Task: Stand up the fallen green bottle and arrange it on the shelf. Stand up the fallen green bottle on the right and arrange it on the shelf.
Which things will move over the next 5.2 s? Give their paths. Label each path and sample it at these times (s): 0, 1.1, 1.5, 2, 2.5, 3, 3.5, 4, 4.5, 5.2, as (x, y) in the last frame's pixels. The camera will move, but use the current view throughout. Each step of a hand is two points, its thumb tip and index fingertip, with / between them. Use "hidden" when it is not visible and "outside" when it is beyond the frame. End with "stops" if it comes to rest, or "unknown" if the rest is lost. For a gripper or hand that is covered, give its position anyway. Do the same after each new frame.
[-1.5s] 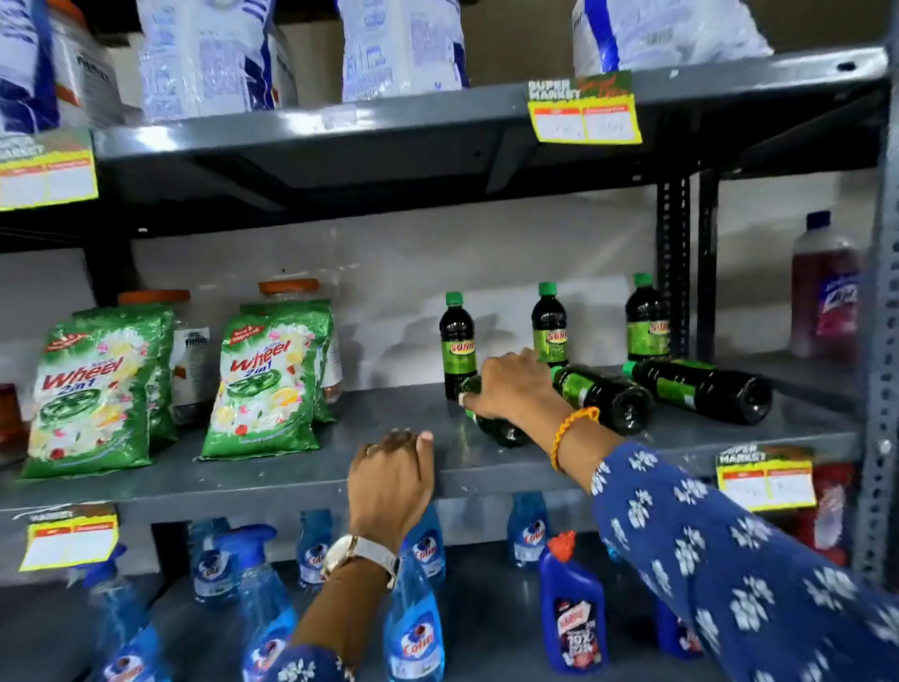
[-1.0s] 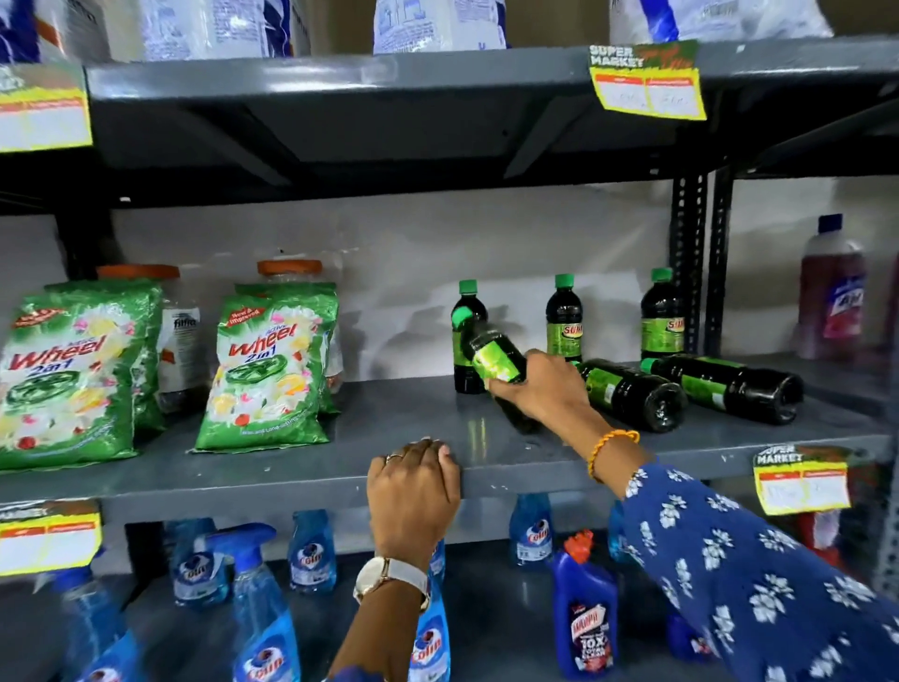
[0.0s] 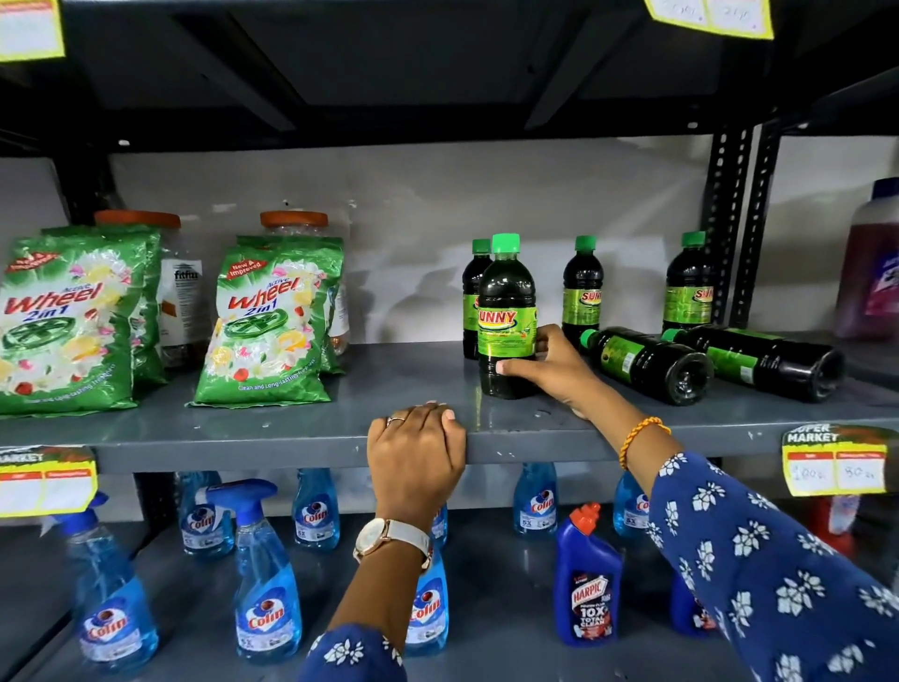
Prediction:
dark Sunny bottle with green cap: (646, 364) (646, 364) (646, 364) (646, 364) (653, 357) (646, 315) (633, 315) (624, 316) (638, 320) (672, 331)
left hand: (444, 415)/(443, 427) (444, 415)/(445, 437) (443, 415)/(442, 440) (443, 414)/(435, 413) (634, 417)/(611, 412) (628, 415)/(610, 409) (627, 415)/(609, 411) (627, 415)/(609, 409) (629, 417)/(609, 414) (634, 420)/(611, 422)
right hand: (495, 366)/(524, 338) (501, 376)/(515, 353) (501, 387)/(521, 358) (501, 381)/(531, 354) (629, 359)/(635, 342) (629, 325)/(641, 311) (613, 352)/(642, 330) (617, 351)/(629, 329) (621, 358)/(644, 331) (663, 379)/(683, 344)

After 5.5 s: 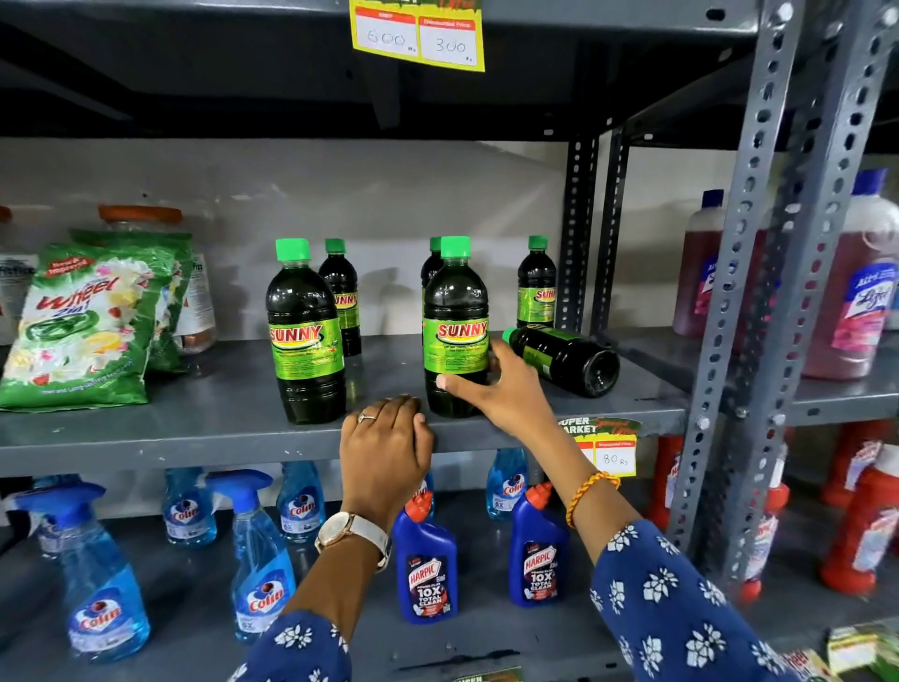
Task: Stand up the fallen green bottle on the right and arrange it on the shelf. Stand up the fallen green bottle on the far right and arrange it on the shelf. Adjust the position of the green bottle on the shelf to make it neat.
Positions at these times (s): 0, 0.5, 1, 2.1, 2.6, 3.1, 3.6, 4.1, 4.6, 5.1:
dark Sunny bottle with green cap: (562, 359) (553, 360) (562, 317) (559, 321) (563, 319) (583, 332) stops
left hand: (417, 419)/(411, 420) (544, 429)/(539, 407) (547, 412)/(534, 413) (544, 411)/(532, 410) (545, 412)/(532, 412) (548, 414)/(534, 416) (544, 413)/(530, 415) (517, 412)/(512, 385) (331, 388)/(257, 354) (349, 393)/(289, 386)
right hand: (439, 378)/(463, 349) (528, 324)/(545, 313) (552, 328)/(564, 316) (557, 350)/(577, 322) (558, 346)/(571, 328) (579, 367)/(586, 345) (581, 367)/(591, 344) (589, 356)/(618, 312) (417, 381)/(443, 332) (423, 391)/(454, 352)

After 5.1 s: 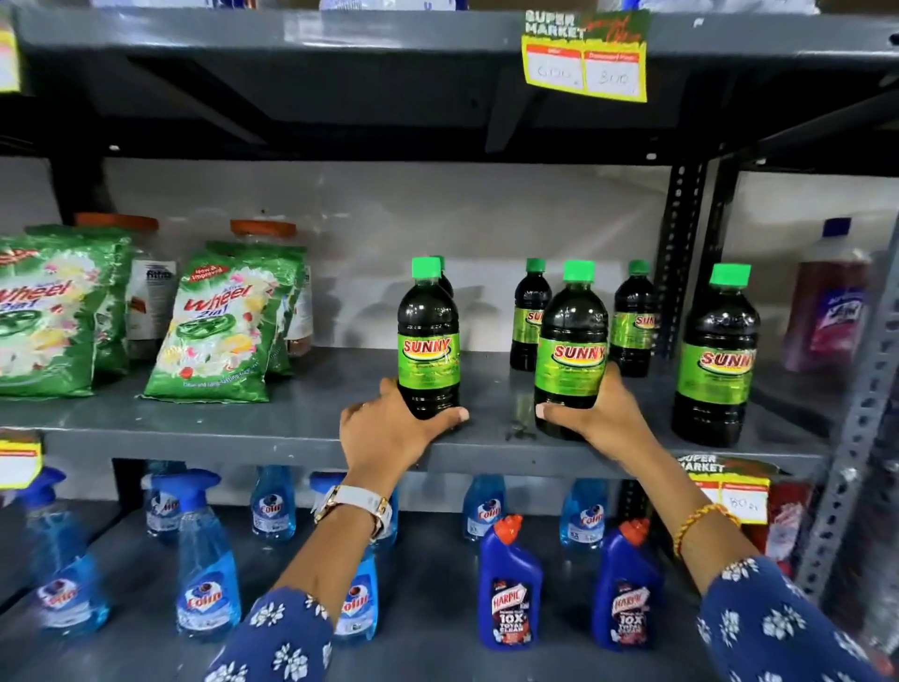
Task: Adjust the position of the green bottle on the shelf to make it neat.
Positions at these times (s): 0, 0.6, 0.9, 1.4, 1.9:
left hand: (464, 407)/(402, 395) (465, 408)/(400, 399) (466, 408)/(391, 369) (638, 399)/(548, 338) (606, 408)/(542, 375)
right hand: (536, 411)/(571, 374) (539, 413)/(578, 373) (544, 395)/(595, 351) (707, 383)/(722, 350) (685, 422)/(685, 391)

